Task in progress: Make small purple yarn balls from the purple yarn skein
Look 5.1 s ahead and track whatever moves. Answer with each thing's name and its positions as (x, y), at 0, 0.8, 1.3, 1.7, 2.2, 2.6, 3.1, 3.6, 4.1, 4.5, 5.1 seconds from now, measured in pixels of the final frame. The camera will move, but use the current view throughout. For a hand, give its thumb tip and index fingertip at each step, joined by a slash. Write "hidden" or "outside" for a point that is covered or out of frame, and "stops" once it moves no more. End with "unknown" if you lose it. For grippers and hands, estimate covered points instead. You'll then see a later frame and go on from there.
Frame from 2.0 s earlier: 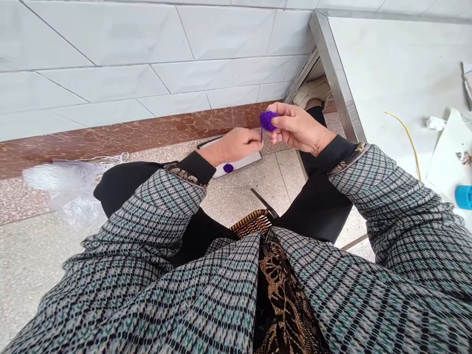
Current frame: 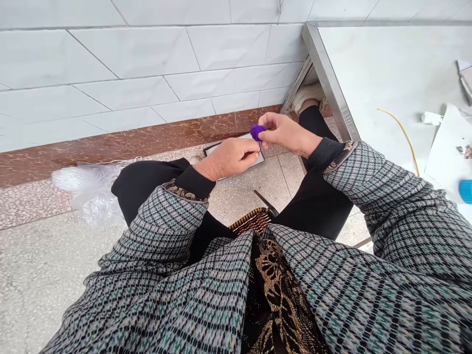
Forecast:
larger purple yarn ball: (257, 132) (261, 143) (257, 141) (262, 149) (262, 112) (260, 161) (261, 127) (259, 131) (259, 121) (261, 152) (261, 138)
left hand: (254, 154)/(249, 162) (257, 156)/(253, 164) (247, 144)/(248, 150) (261, 158)/(253, 167) (255, 152)/(251, 159) (250, 153)/(245, 160) (260, 164)/(251, 171) (237, 161)/(237, 162) (258, 141)/(266, 141) (251, 141)/(251, 147) (258, 152)/(255, 159)
right hand: (251, 140)/(260, 130) (258, 154)/(260, 142) (251, 147)/(255, 138) (260, 158)/(261, 148) (254, 110)/(261, 109) (262, 170)/(259, 161) (256, 131)/(264, 123) (253, 133)/(259, 125) (252, 119)/(260, 117) (259, 160)/(260, 149) (258, 146)/(258, 137)

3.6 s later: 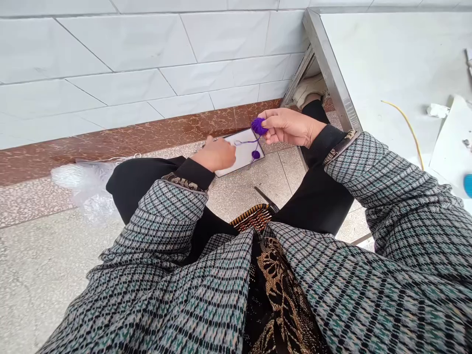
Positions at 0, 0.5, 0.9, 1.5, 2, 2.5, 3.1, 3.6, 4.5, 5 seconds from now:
larger purple yarn ball: (259, 126) (259, 115) (260, 148) (261, 133) (261, 110) (257, 134) (259, 151) (262, 126) (259, 151) (261, 123)
left hand: (236, 157)/(237, 158) (258, 136)/(266, 136) (251, 136)/(250, 143) (257, 148)/(254, 155) (257, 145)/(255, 152) (248, 133)/(248, 140) (251, 139)/(252, 146) (259, 151)/(254, 159) (250, 135)/(247, 143) (261, 162)/(253, 168)
right hand: (253, 128)/(258, 120) (251, 114)/(259, 111) (258, 156)/(260, 144) (258, 142)/(258, 132) (250, 113)/(260, 111) (252, 141)/(256, 132) (257, 161)/(260, 151) (256, 135)/(262, 122) (260, 160)/(257, 147) (253, 129)/(264, 117)

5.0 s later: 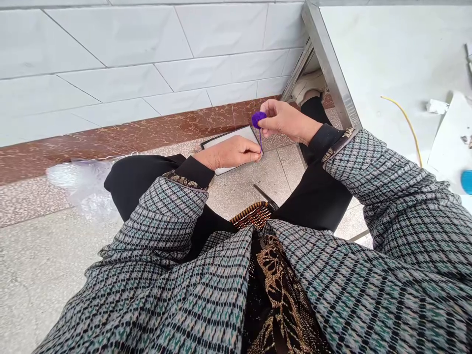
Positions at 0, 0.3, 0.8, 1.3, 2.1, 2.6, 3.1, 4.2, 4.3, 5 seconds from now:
larger purple yarn ball: (259, 120) (261, 145) (259, 119) (257, 111) (257, 109) (256, 113) (261, 145) (259, 114) (259, 132) (261, 144)
left hand: (259, 160)/(251, 166) (254, 146)/(250, 153) (257, 150)/(254, 158) (250, 139)/(247, 147) (257, 151)/(253, 159) (244, 136)/(241, 144) (252, 144)/(249, 152) (258, 154)/(253, 161) (257, 153)/(252, 160) (252, 143)/(251, 151)
right hand: (251, 126)/(262, 114) (263, 155)/(259, 143) (253, 126)/(260, 116) (249, 116)/(257, 109) (252, 113)/(260, 107) (248, 119)/(254, 111) (260, 156)/(261, 142) (254, 117)/(263, 111) (255, 139)/(259, 127) (262, 150)/(259, 139)

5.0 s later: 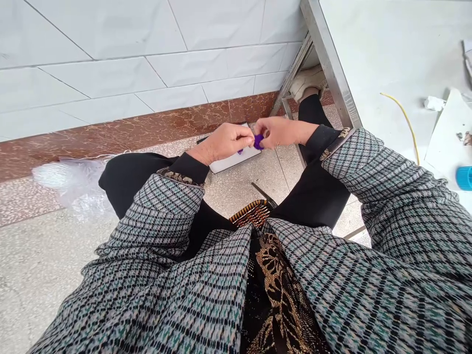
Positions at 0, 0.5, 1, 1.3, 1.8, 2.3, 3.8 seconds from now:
larger purple yarn ball: (259, 142) (256, 119) (254, 119) (258, 121) (257, 99) (254, 114) (246, 103)
left hand: (250, 141)/(249, 148) (256, 155)/(251, 162) (246, 133)/(246, 140) (258, 154)/(254, 160) (251, 140)/(248, 147) (246, 133)/(243, 140) (249, 142)/(246, 151)
right hand: (260, 148)/(257, 136) (253, 124)/(258, 111) (249, 126)/(250, 115) (254, 131)/(260, 117) (246, 105)/(255, 100) (244, 124)/(252, 114) (241, 111)/(245, 102)

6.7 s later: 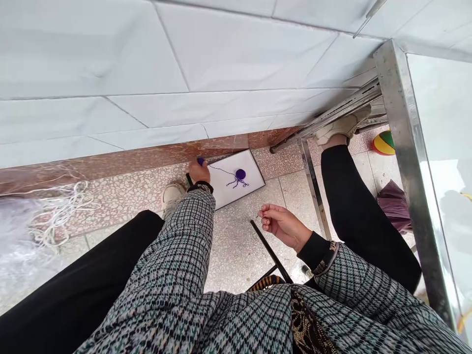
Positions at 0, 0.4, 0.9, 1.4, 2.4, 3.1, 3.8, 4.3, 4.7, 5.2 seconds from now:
larger purple yarn ball: hidden (242, 133) (260, 164) (291, 134) (284, 153) (283, 149) (275, 187) (270, 198) (281, 163) (290, 146)
right hand: (260, 216)/(264, 210) (265, 154)/(270, 148) (248, 167)/(257, 166) (281, 138)/(290, 131) (275, 161)/(283, 153) (277, 160)/(282, 148) (277, 190)/(276, 177) (274, 197)/(274, 183) (275, 174)/(283, 161) (279, 162)/(287, 146)

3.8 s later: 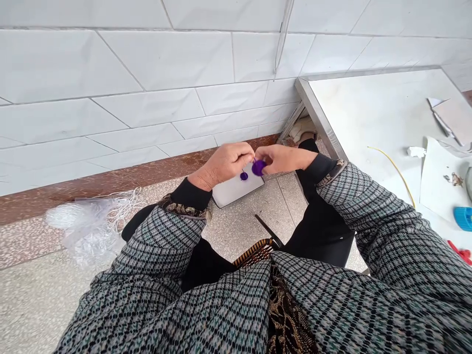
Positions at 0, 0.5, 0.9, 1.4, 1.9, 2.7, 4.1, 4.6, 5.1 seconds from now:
larger purple yarn ball: (259, 167) (255, 174) (260, 151) (262, 137) (251, 171) (254, 156) (267, 133) (262, 146) (258, 172)
left hand: (252, 157)/(250, 165) (251, 163)/(247, 171) (256, 179)/(253, 185) (252, 174)/(247, 182) (241, 156)/(240, 164) (247, 161)/(245, 168) (253, 180)/(251, 187) (239, 155)/(240, 161) (250, 165)/(251, 172)
right hand: (261, 170)/(258, 160) (259, 174)/(256, 163) (258, 159)/(261, 149) (256, 148)/(261, 138) (255, 177)/(250, 166) (252, 166)/(254, 152) (258, 137)/(267, 134) (254, 155)/(258, 144) (261, 177)/(258, 167)

